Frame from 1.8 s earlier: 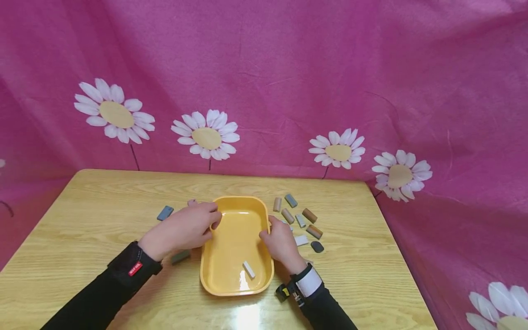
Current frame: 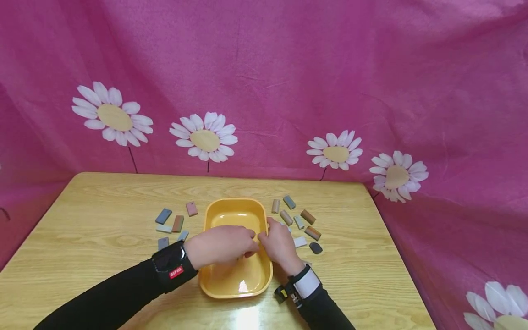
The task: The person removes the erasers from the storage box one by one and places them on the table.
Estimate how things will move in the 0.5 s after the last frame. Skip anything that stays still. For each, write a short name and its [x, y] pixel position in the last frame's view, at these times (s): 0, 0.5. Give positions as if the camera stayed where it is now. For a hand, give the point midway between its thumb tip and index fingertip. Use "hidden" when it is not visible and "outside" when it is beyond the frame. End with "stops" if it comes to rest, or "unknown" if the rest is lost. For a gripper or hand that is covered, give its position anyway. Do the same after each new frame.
left hand: [246, 251] [193, 244]

